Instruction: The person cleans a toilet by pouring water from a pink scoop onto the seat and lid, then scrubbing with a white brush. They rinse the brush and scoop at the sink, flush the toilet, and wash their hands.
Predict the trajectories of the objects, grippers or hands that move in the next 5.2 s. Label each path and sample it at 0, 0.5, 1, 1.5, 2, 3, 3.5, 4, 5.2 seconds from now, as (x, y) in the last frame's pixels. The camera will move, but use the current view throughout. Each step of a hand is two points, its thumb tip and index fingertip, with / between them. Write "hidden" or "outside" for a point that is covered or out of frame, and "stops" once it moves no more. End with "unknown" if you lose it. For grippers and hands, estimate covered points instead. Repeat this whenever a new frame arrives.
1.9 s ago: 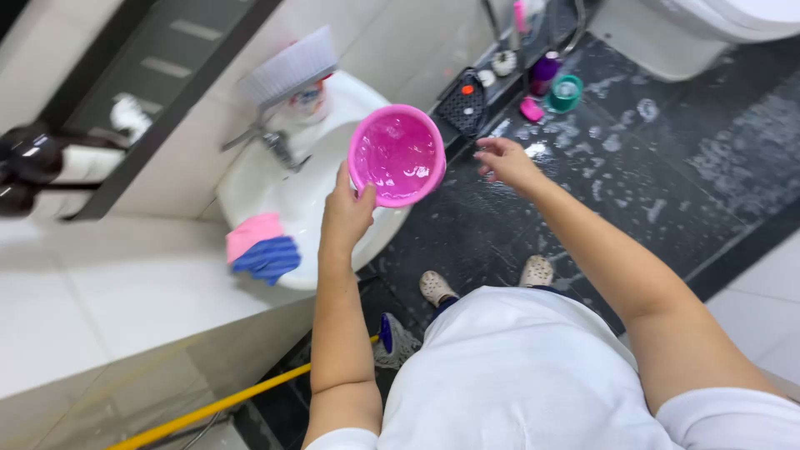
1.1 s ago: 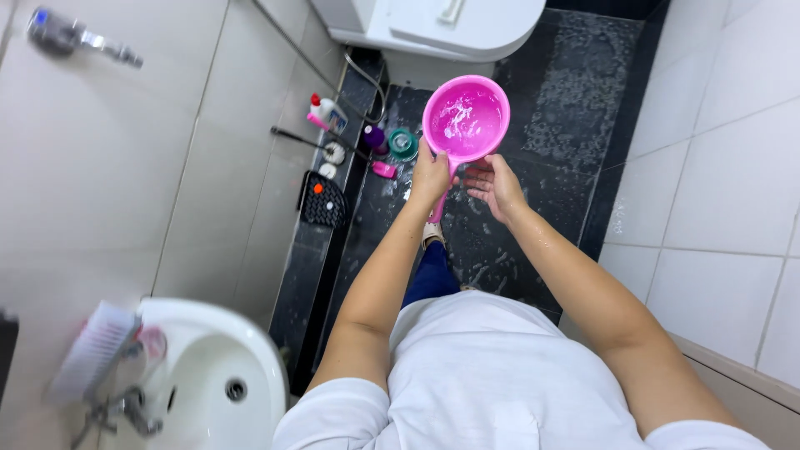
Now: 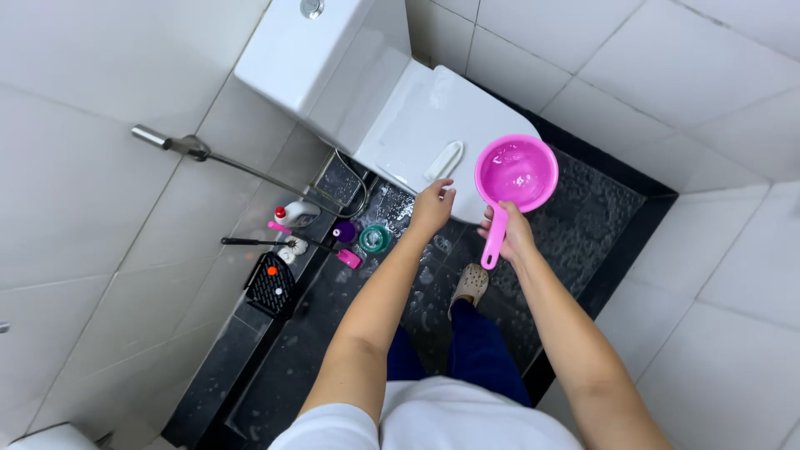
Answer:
pink plastic water scoop: (515, 176) (503, 155) (483, 150) (486, 142) (489, 157) (503, 152) (507, 153) (512, 141) (537, 208)
white scrub brush: (445, 162) (437, 158) (447, 148) (421, 141) (443, 164) (416, 104) (424, 116) (444, 112) (460, 189)
left hand: (454, 187)/(451, 178) (438, 177)/(426, 161) (438, 155)/(433, 151) (423, 157)/(419, 149) (436, 171)/(432, 160) (426, 117)/(418, 108) (427, 126)/(420, 118) (435, 121)/(429, 110) (462, 196)/(455, 186)
right hand: (502, 201)/(489, 204) (490, 179)/(486, 190) (469, 181)/(473, 188) (469, 168)/(468, 177) (472, 180)/(469, 188) (498, 179)/(493, 200) (503, 177)/(500, 200) (503, 171)/(497, 193) (526, 242)/(530, 249)

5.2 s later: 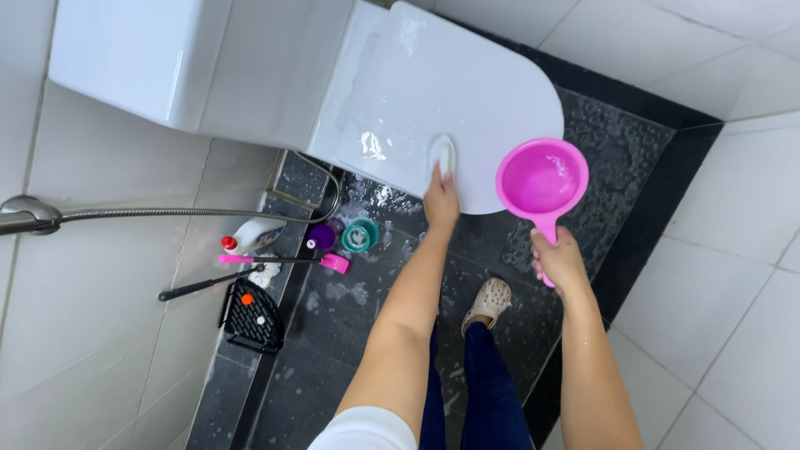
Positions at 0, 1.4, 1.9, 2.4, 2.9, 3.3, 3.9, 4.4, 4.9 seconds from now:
pink plastic water scoop: (542, 181) (595, 132) (660, 160) (589, 181) (457, 204) (410, 195) (360, 104) (338, 79) (349, 71)
white scrub brush: (442, 159) (486, 115) (482, 75) (530, 167) (359, 161) (336, 171) (327, 119) (308, 136) (340, 57)
left hand: (446, 168)/(435, 155) (501, 129)/(491, 109) (489, 88)/(477, 74) (528, 178)/(527, 160) (367, 175)/(359, 160) (343, 181)/(339, 170) (324, 130)/(325, 126) (303, 143)/(304, 137) (333, 62)/(336, 58)
right hand: (533, 226)/(537, 233) (584, 191)/(599, 187) (633, 209)/(633, 218) (572, 225)/(569, 234) (453, 253)/(458, 257) (413, 241)/(419, 244) (366, 160)/(381, 156) (346, 133)/(360, 132) (359, 121)/(371, 123)

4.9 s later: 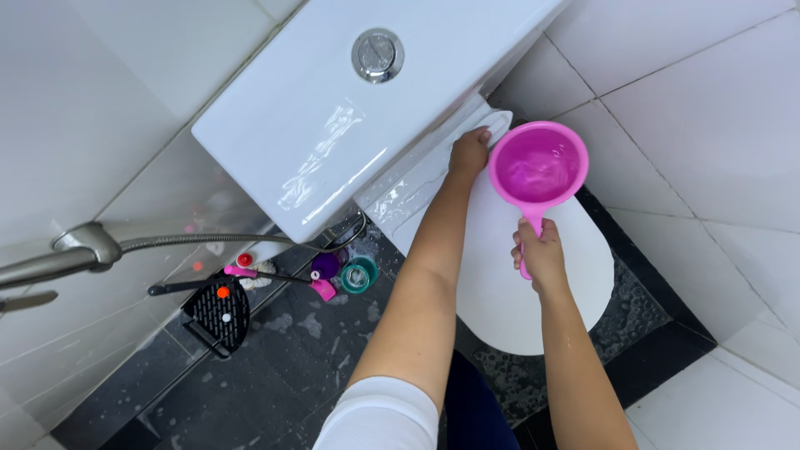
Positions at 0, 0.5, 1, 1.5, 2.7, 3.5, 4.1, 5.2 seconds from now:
pink plastic water scoop: (538, 167) (547, 191) (577, 196) (735, 135) outside (735, 95) (636, 144) (512, 148)
white scrub brush: (492, 127) (418, 187) (455, 160) (485, 33) outside outside (487, 136) (366, 147)
left hand: (486, 129)/(486, 125) (414, 193)/(413, 188) (446, 198)/(443, 175) (493, 53)/(484, 18) outside outside (492, 175)/(498, 140) (366, 156)/(374, 138)
right hand: (521, 218)/(524, 222) (531, 236)/(533, 241) (563, 255)/(558, 251) (663, 249)/(663, 222) (749, 144)/(764, 124) (674, 181)/(675, 171) (595, 247)/(599, 227) (494, 307)/(513, 256)

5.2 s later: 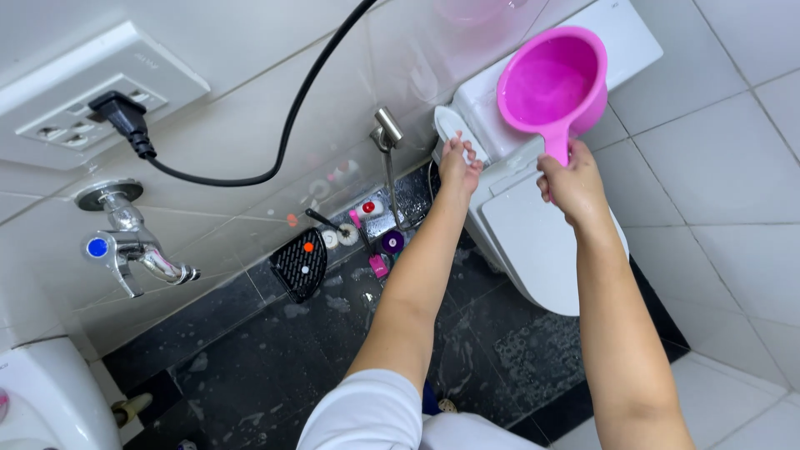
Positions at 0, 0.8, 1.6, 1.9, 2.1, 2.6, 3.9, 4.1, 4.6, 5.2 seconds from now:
pink plastic water scoop: (552, 84) (571, 177) (565, 117) (607, 110) (612, 131) (600, 131) (523, 222) (522, 229) (530, 227) (558, 210)
white scrub brush: (455, 132) (480, 148) (489, 141) (519, 132) (510, 140) (534, 153) (472, 211) (463, 201) (475, 208) (493, 200)
left hand: (455, 136)/(460, 129) (483, 166)/(481, 158) (497, 150)/(494, 144) (524, 145)/(522, 138) (516, 150)/(515, 144) (538, 161)/(540, 153) (463, 221)/(465, 213) (462, 215)/(463, 205) (468, 212)/(470, 204) (486, 206)/(488, 197)
right hand: (541, 154)/(548, 143) (564, 212)/(562, 209) (540, 161)/(542, 144) (582, 145)/(581, 135) (586, 157)/(588, 144) (561, 173)/(574, 154) (512, 259)/(510, 255) (511, 268)/(510, 263) (528, 268)/(519, 267) (553, 250)/(547, 250)

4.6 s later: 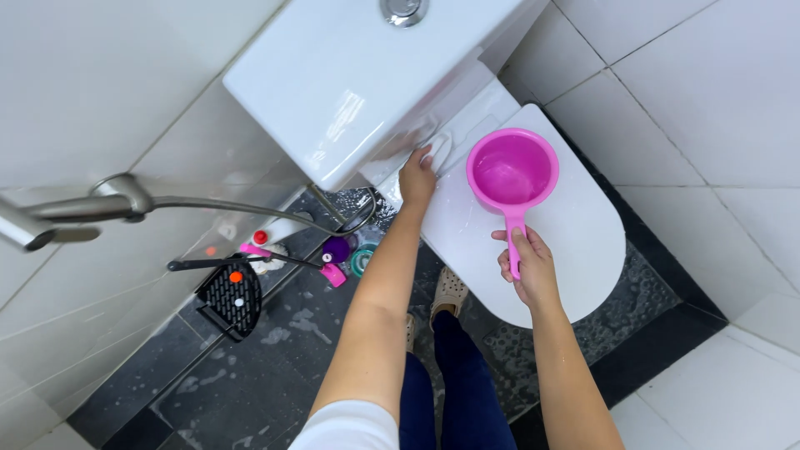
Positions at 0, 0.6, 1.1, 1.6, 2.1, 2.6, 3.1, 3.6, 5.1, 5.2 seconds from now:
pink plastic water scoop: (512, 172) (545, 136) (570, 135) (538, 196) (538, 233) (556, 232) (549, 189) (572, 168) (583, 233) (583, 229)
white scrub brush: (436, 150) (458, 132) (460, 128) (434, 186) (468, 240) (446, 193) (448, 155) (457, 136) (481, 201) (477, 196)
left hand: (429, 157)/(429, 146) (449, 143)/(451, 129) (450, 132)/(451, 120) (429, 193)/(425, 183) (455, 246)/(451, 237) (446, 207)/(440, 193) (441, 169)/(439, 156) (455, 150)/(452, 134) (478, 214)/(477, 210) (477, 211)/(474, 205)
right hand: (518, 232)/(505, 228) (546, 194)/(538, 193) (562, 193)/(546, 193) (532, 255)/(528, 255) (520, 297)/(530, 280) (539, 293)/(546, 276) (529, 251)/(546, 229) (531, 230)/(553, 208) (535, 235)/(547, 239) (537, 228)/(546, 227)

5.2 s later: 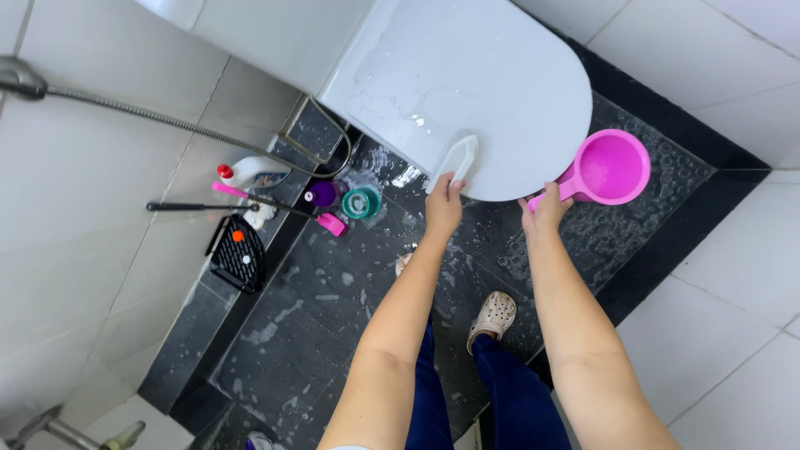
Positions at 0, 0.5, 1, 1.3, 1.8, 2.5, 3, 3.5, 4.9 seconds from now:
pink plastic water scoop: (608, 169) (617, 198) (662, 203) (600, 161) (570, 123) (432, 317) outside outside outside
white scrub brush: (455, 164) (466, 170) (419, 229) (358, 261) (323, 331) (259, 409) outside outside outside
white toilet lid: (475, 95) (475, 95) (480, 131) (454, 101) (376, 55) outside outside outside hidden
left hand: (457, 181)/(455, 174) (466, 195)/(463, 185) (427, 261)/(422, 242) (379, 296)/(373, 268) (367, 358)/(353, 329) (297, 424)/(284, 404) outside outside outside
right hand: (546, 181)/(563, 177) (554, 208)/(564, 199) (534, 251)/(590, 229) (469, 243)/(526, 196) (434, 234)/(497, 162) (400, 386)/(419, 338) outside outside outside

